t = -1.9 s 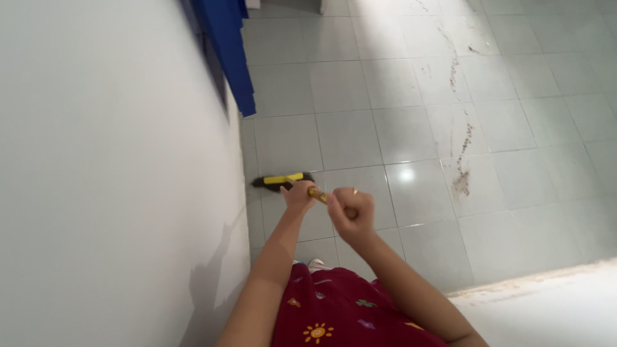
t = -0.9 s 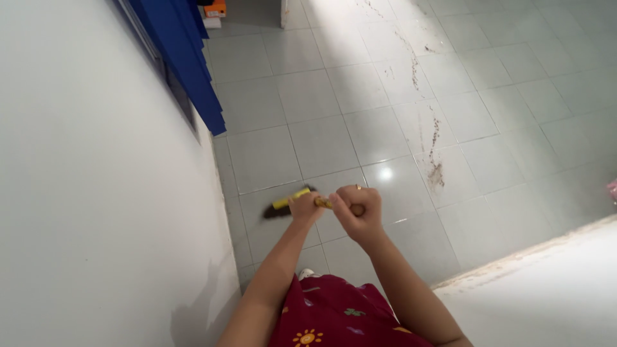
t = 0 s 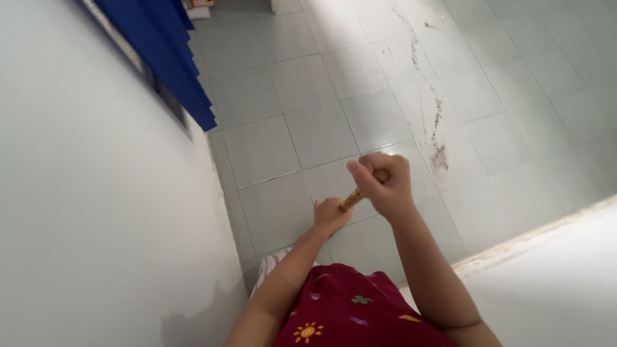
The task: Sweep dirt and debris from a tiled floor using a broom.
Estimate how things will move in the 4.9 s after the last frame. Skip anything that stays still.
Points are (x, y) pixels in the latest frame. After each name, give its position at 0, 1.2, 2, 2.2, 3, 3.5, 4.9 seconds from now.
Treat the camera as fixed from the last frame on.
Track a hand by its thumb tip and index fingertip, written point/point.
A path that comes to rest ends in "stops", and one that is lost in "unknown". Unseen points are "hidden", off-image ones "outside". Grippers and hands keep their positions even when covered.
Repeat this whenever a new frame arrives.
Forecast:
yellow broom with patterned handle: (347, 203) (378, 293) (410, 271) (425, 297) (389, 249) (411, 296) (393, 250)
left hand: (351, 209)/(346, 217) (408, 308)/(407, 309) (386, 270)/(385, 268) (400, 306)/(397, 303) (376, 248)/(369, 248) (389, 306)/(388, 301) (373, 249)/(371, 247)
right hand: (354, 163)/(376, 187) (430, 265)/(436, 295) outside outside (470, 318)/(443, 325) (475, 295)/(455, 312) (486, 292)/(461, 313)

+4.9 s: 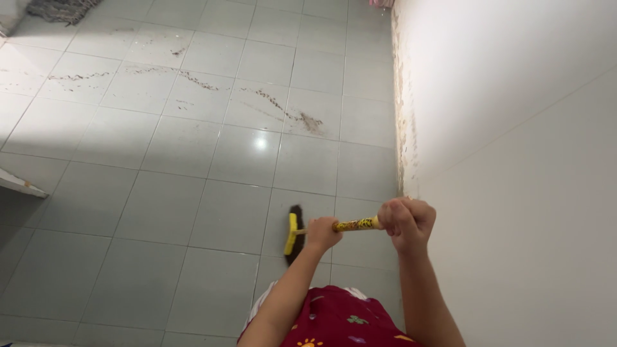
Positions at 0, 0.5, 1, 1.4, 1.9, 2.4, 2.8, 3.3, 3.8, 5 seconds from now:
yellow broom with patterned handle: (340, 227) (378, 227) (330, 217) (337, 209) (367, 225) (331, 190) (386, 192) (360, 191) (349, 180) (347, 178)
left hand: (339, 230)/(337, 231) (378, 231)/(376, 233) (332, 220)/(331, 221) (334, 214)/(332, 214) (383, 201)/(378, 201) (324, 199)/(322, 200) (381, 204)/(378, 203) (355, 200)/(355, 201) (341, 189)/(338, 191) (339, 188)/(335, 189)
right hand: (395, 200)/(403, 229) (455, 198)/(448, 228) (378, 197)/(383, 224) (424, 177)/(419, 201) (363, 174)/(383, 195) (404, 159)/(406, 183) (490, 147)/(489, 181) (398, 161)/(403, 188) (433, 141)/(433, 169) (429, 133)/(428, 160)

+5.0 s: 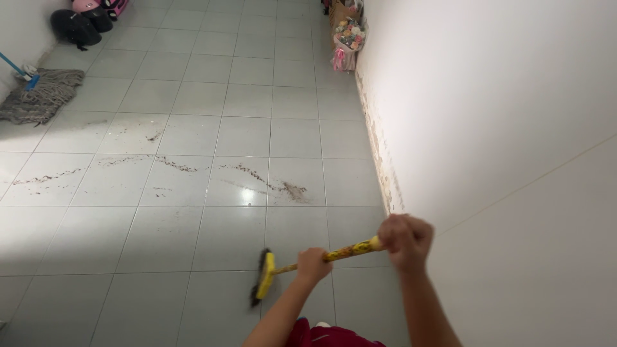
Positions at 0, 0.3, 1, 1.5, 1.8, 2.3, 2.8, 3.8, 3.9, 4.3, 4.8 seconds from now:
yellow broom with patterned handle: (331, 256) (361, 260) (321, 253) (359, 276) (332, 252) (326, 247) (353, 263) (372, 227) (363, 231) (327, 226) (354, 218)
left hand: (327, 260)/(324, 261) (373, 261)/(365, 265) (320, 259)/(315, 264) (372, 254)/(366, 256) (339, 257)/(334, 259) (324, 255)/(321, 254) (371, 248)/(366, 246) (382, 243)/(379, 243) (380, 245)/(374, 246) (331, 239)/(331, 238) (356, 233)/(357, 230)
right hand: (397, 216)/(401, 243) (356, 222)/(378, 245) (371, 212)/(375, 235) (342, 216)/(361, 240) (353, 215)/(362, 240) (414, 212)/(406, 231) (336, 219)/(354, 235) (413, 179)/(408, 186) (352, 200)/(359, 209) (357, 189)/(365, 214) (440, 169)/(442, 195)

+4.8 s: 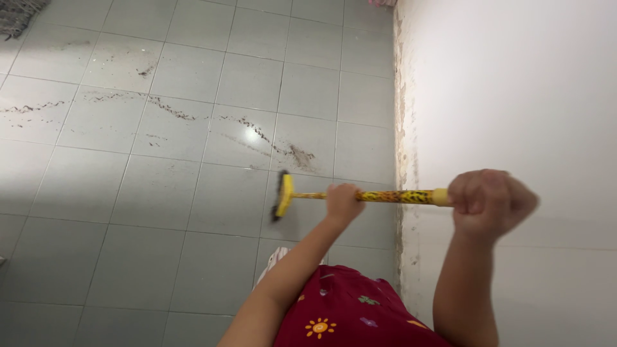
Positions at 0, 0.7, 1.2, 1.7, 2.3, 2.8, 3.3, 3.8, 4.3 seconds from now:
yellow broom with patterned handle: (363, 196) (325, 192) (344, 187) (342, 194) (321, 183) (347, 223) (310, 183) (351, 165) (340, 164)
left hand: (360, 200)/(361, 196) (326, 200)/(324, 197) (343, 193)/(341, 193) (348, 202)/(346, 199) (320, 186)/(319, 185) (369, 199)/(367, 199) (314, 182)/(307, 188) (352, 179)/(349, 178) (350, 177)/(348, 176)
right hand: (491, 176)/(483, 208) (382, 159)/(384, 190) (464, 146)/(450, 185) (352, 161)/(363, 188) (409, 157)/(395, 178) (332, 168)/(351, 192) (375, 154)/(373, 182) (501, 108)/(479, 145) (341, 120)/(349, 147)

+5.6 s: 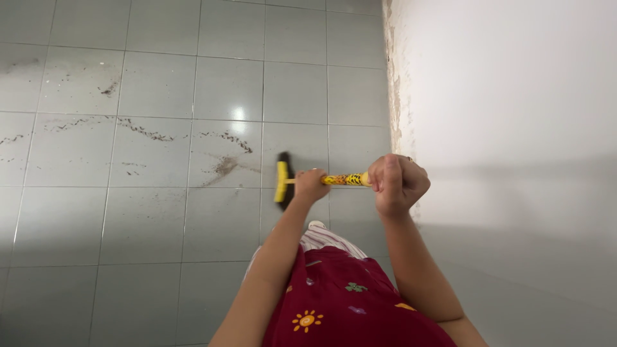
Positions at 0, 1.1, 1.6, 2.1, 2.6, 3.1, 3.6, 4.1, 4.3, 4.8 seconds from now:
yellow broom with patterned handle: (328, 179) (349, 197) (309, 190) (365, 183) (321, 187) (333, 186) (344, 191) (319, 186) (347, 183) (333, 153)
left hand: (326, 185)/(325, 182) (348, 200)/(349, 194) (312, 186)/(309, 187) (369, 184)/(368, 178) (323, 189)/(322, 186) (332, 187)/(332, 181) (349, 191)/(347, 188) (320, 188)/(318, 184) (345, 187)/(348, 179) (360, 174)/(357, 171)
right hand: (393, 155)/(387, 187) (398, 187)/(383, 204) (375, 189)/(362, 207) (433, 184)/(423, 175) (368, 164)/(369, 195) (456, 158)/(440, 178) (357, 178)/(360, 197) (401, 163)/(397, 191) (479, 168)/(475, 194) (339, 163)/(351, 183)

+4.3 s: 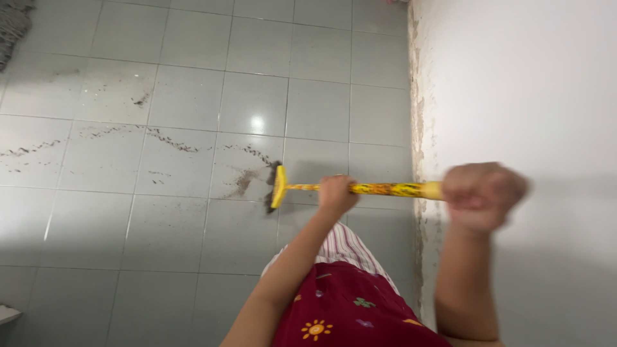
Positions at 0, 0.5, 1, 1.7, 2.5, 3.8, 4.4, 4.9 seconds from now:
yellow broom with patterned handle: (357, 188) (344, 158) (287, 159) (327, 187) (351, 160) (359, 159) (304, 156) (342, 157)
left hand: (353, 193)/(357, 185) (368, 181)/(366, 178) (293, 167)/(293, 164) (356, 168)/(351, 171) (352, 169)/(354, 164) (364, 166)/(363, 165) (311, 164)/(310, 161) (347, 167)/(350, 162)
right hand: (492, 176)/(487, 204) (350, 166)/(361, 187) (348, 127)/(351, 156) (316, 134)/(330, 162) (481, 110)/(460, 152) (426, 106)/(420, 146) (336, 122)/(340, 151) (447, 104)/(433, 151)

